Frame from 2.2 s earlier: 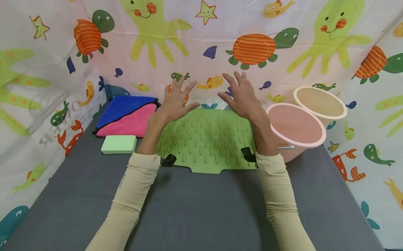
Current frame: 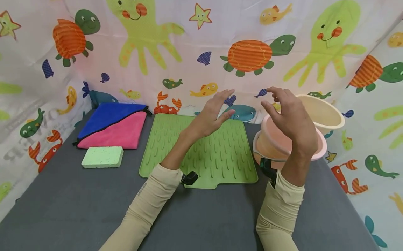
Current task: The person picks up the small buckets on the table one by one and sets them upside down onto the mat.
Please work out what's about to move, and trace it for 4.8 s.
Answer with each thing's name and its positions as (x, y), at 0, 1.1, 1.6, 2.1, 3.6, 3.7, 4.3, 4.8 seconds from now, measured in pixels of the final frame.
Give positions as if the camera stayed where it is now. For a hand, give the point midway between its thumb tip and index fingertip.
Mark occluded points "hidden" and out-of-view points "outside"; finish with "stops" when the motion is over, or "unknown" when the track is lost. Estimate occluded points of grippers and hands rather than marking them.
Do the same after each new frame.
pink plastic bucket: (285, 143) (285, 143) (283, 142) (283, 142) (255, 91) (251, 86) (228, 66) (223, 53)
left hand: (234, 102) (262, 152) (259, 159) (255, 160) (228, 105) (223, 101) (197, 84) (188, 78)
right hand: (264, 99) (267, 139) (268, 137) (266, 129) (261, 89) (263, 86) (252, 90) (240, 86)

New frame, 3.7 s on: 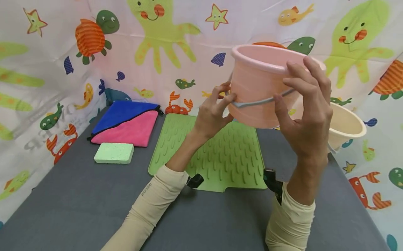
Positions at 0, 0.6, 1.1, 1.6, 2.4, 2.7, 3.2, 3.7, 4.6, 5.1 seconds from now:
pink plastic bucket: (269, 86) (245, 64) (240, 50) (234, 53) (220, 64) (213, 82) (207, 97) (207, 97) (199, 110) (193, 120)
left hand: (236, 103) (210, 84) (202, 77) (200, 81) (190, 76) (192, 78) (186, 78) (191, 79) (185, 99) (183, 105)
right hand: (281, 87) (268, 91) (256, 87) (252, 88) (245, 92) (241, 93) (225, 107) (229, 104) (224, 100) (213, 103)

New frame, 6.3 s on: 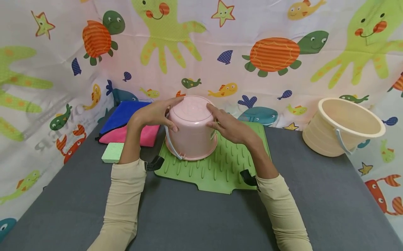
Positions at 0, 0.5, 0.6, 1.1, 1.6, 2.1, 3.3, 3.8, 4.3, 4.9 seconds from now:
right hand: (209, 114) (209, 114) (209, 113) (209, 114) (210, 116) (222, 114) (277, 103) (292, 102) (317, 101) (320, 112)

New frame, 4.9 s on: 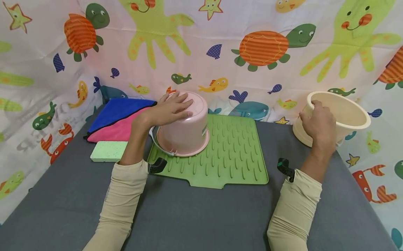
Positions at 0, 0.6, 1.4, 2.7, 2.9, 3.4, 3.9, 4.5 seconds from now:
cream plastic bucket: (332, 121) (328, 120) (310, 127) (298, 139) (298, 138) (294, 138) (286, 110) (287, 94)
right hand: (309, 105) (311, 116) (295, 124) (288, 142) (287, 146) (297, 129) (310, 103) (330, 88)

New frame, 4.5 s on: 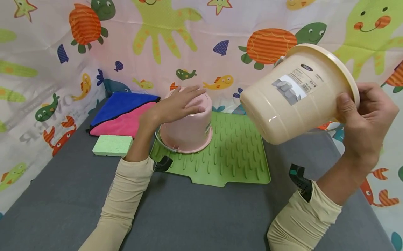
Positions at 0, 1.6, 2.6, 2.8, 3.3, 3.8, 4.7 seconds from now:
cream plastic bucket: (297, 94) (273, 94) (260, 105) (258, 111) (255, 119) (251, 124) (246, 131)
left hand: (207, 100) (236, 106) (239, 94) (241, 98) (242, 103) (243, 107) (241, 120)

